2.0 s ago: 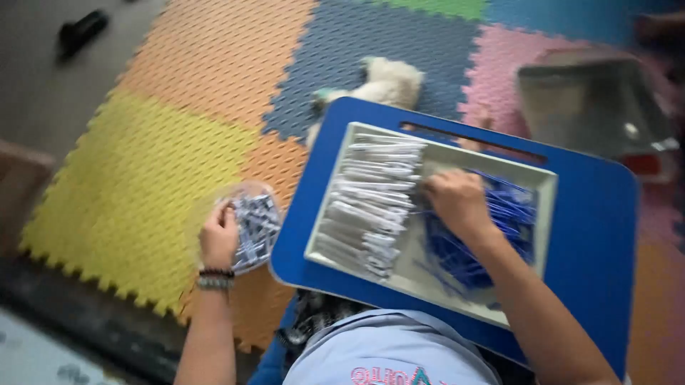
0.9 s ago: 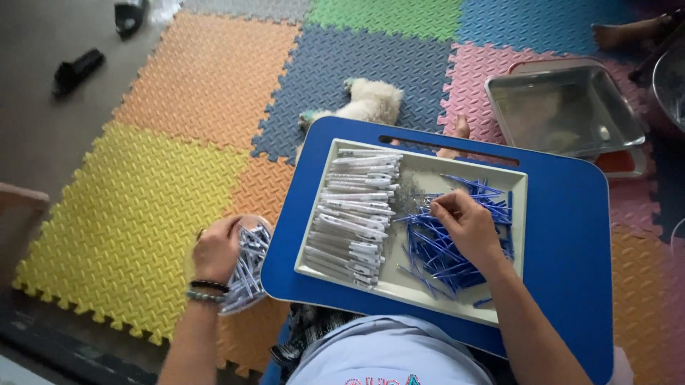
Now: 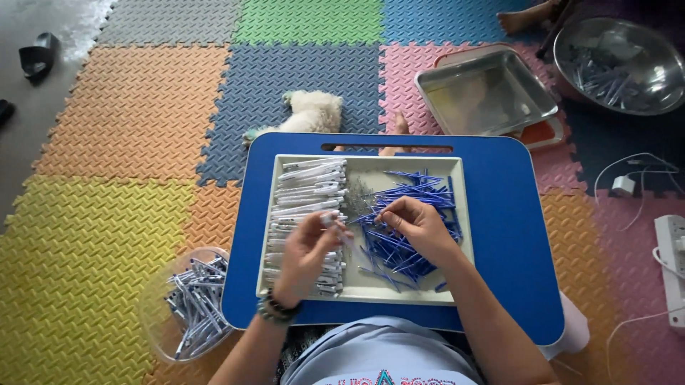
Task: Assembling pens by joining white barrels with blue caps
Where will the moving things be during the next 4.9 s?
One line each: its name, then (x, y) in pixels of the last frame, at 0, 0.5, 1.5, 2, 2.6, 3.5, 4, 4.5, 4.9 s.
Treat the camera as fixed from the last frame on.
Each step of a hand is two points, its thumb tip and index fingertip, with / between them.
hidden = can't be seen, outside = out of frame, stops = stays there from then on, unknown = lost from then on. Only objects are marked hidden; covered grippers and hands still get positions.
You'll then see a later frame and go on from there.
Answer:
white pen barrel: (340, 231) (350, 228) (354, 232) (376, 234) (367, 237) (379, 244) (386, 256) (378, 251) (381, 250)
blue pen cap: (441, 286) (441, 286) (441, 286) (441, 286) (441, 286) (441, 286) (441, 286) (452, 283) (414, 238)
blue ink refill: hidden hidden hidden hidden (398, 227) (423, 230) (406, 248) hidden hidden
left hand: (337, 229)/(337, 213) (364, 228)/(367, 228) (376, 239)/(373, 229) (374, 239)/(389, 232) (371, 249)/(376, 226) (381, 258)/(387, 232) (388, 267)/(392, 240) (373, 268)/(382, 246) (375, 267)/(386, 247)
right hand: (385, 215)/(382, 215) (377, 230)/(373, 226) (385, 224)/(385, 228) (392, 223)/(393, 216) (406, 228)/(407, 222) (450, 226)/(447, 217) (421, 260)/(416, 246) (459, 287)/(458, 283) (417, 249)/(412, 236)

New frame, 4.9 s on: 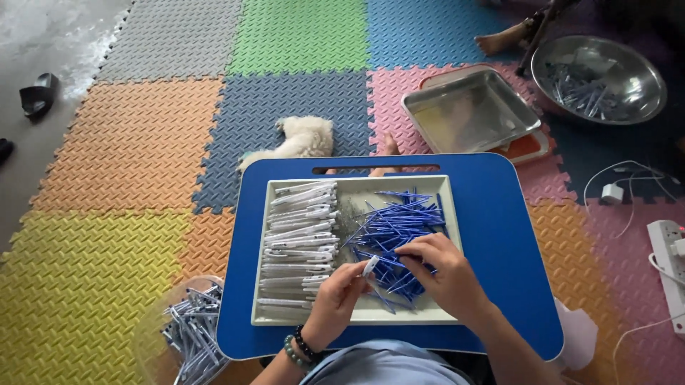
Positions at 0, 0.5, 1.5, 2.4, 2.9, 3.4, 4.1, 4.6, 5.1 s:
white pen barrel: (369, 267) (370, 270) (358, 265) (353, 268) hidden hidden hidden hidden hidden
white pen barrel: hidden hidden hidden hidden hidden (296, 238) (310, 261) (362, 281) (346, 274)
blue pen cap: (400, 255) (399, 250) (370, 246) (363, 252) hidden hidden hidden hidden hidden
left hand: (364, 285)/(374, 264) (359, 287)/(370, 267) (344, 290)/(354, 277) (338, 294)/(348, 284) (172, 334)/(174, 328) (272, 250)/(277, 237) (316, 264)/(317, 251) (360, 290)/(363, 274) (352, 289)/(347, 263)
right hand: (404, 265)/(399, 252) (395, 261)/(401, 246) (376, 246)/(370, 242) (368, 252)/(360, 249) (351, 260)/(355, 261) (365, 267)/(369, 262) (381, 250)/(379, 242) (366, 280)/(364, 270) (383, 265)/(384, 261)

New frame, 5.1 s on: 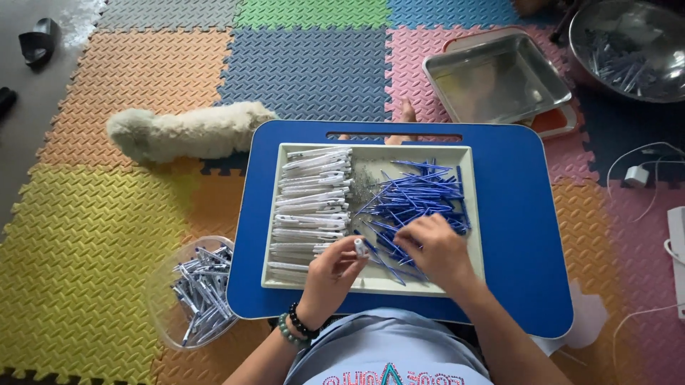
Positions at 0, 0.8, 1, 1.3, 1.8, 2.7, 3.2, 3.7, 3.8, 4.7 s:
white pen barrel: (361, 249) (366, 247) (368, 244) (383, 262) (372, 254) (373, 253) (367, 249) (374, 260) (375, 260) (384, 242)
blue pen cap: hidden hidden hidden hidden (413, 207) (393, 214) (383, 238) (393, 218) (395, 219) (398, 222)
blue ink refill: (387, 234) (401, 230) (402, 235) (420, 244) hidden hidden hidden hidden hidden hidden
left hand: (366, 265)/(362, 238) (368, 261)/(367, 220) (369, 265)/(369, 225) (377, 278)/(392, 246) (367, 277)/(371, 236) (370, 274)/(377, 243) (362, 269)/(370, 241) (369, 276)/(381, 248) (369, 276)/(381, 250) (364, 271)/(375, 255)
right hand: (399, 242)/(400, 238) (430, 241)/(427, 230) (430, 247)/(428, 236) (448, 244)/(451, 225) (417, 212)/(413, 205) (391, 234)/(392, 200) (399, 246)/(385, 233) (400, 231)/(397, 216) (400, 231)/(399, 219) (406, 225)/(400, 219)

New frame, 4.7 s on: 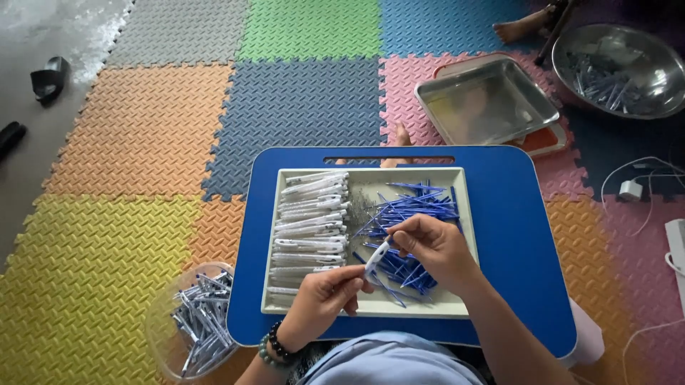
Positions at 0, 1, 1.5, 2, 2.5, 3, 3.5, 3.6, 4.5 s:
white pen barrel: hidden hidden hidden hidden (306, 248) (366, 276) (369, 281) (372, 280) (386, 275)
left hand: (358, 287)/(368, 271) (297, 274)/(307, 254) (182, 338)/(169, 319) (288, 251)/(298, 239) (290, 254)/(293, 245) (369, 287)/(371, 272) (376, 293)/(380, 278) (375, 293)/(380, 279) (384, 292)/(384, 265)
right hand: (397, 240)/(392, 234) (383, 244)/(378, 212) (364, 278)/(350, 266) (354, 269)/(358, 272) (378, 264)/(370, 260) (373, 276)/(373, 264) (373, 282)/(373, 276) (376, 286)/(376, 278) (427, 225)/(429, 220)

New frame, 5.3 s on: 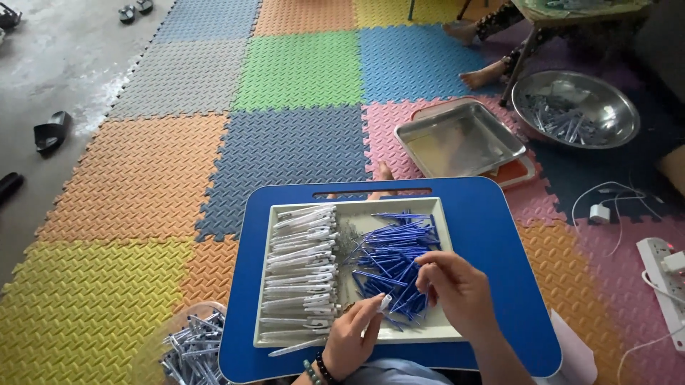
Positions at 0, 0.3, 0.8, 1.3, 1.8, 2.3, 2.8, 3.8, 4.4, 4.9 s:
white pen barrel: (384, 304) (375, 298) (386, 300) (397, 301) (398, 303) (398, 307) (380, 310) (316, 282) (310, 281) (290, 270)
white pen barrel: (296, 348) (299, 353) (307, 345) hidden hidden hidden hidden (336, 361) stops
blue ink refill: (408, 276) (406, 278) (395, 285) (414, 283) (410, 288) (409, 292) (394, 290) hidden hidden hidden
left hand: (379, 318)/(383, 296) (380, 315)/(374, 288) (387, 313)/(385, 286) (395, 311)/(399, 290) (396, 316)/(396, 296) (397, 320)/(400, 301) (389, 315)/(388, 295) (327, 293)/(316, 267) (318, 291)/(307, 262) (283, 270)/(274, 244)
right hand: (427, 269)/(418, 262) (426, 275)/(426, 250) (405, 290)/(404, 269) (419, 287)/(418, 271) (416, 285)/(415, 272) (415, 285)/(412, 270) (400, 276)/(394, 262) (378, 283)/(379, 275) (401, 280)/(398, 271) (405, 269)/(403, 265)

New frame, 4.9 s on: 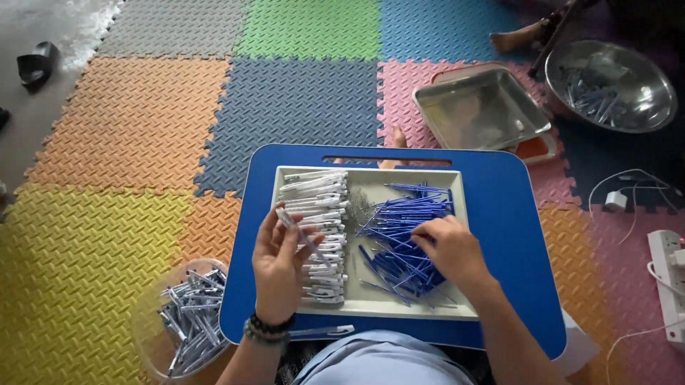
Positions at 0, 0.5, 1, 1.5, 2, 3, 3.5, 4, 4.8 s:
white pen barrel: (299, 232) (297, 227) (361, 248) (390, 253) (374, 263) (382, 257) (393, 254) (408, 260) (415, 256)
blue pen cap: (366, 258) (364, 248) (410, 221) (458, 211) (420, 219) (412, 236) (436, 240) (459, 249) (461, 241)
left hand: (292, 232)/(282, 204) (285, 219)/(273, 198) (366, 254)/(362, 220) (394, 265)/(400, 227) (377, 269)/(380, 255) (381, 272)/(384, 256) (389, 276)/(395, 255) (402, 283)/(413, 258) (400, 283)/(405, 273)
right hand: (418, 240)/(416, 235) (368, 253)/(371, 249) (397, 236)/(388, 208) (413, 226)/(416, 199) (389, 241)/(393, 206) (394, 240)/(400, 227) (416, 235)/(411, 216) (435, 233)/(435, 227) (451, 228)/(444, 223)

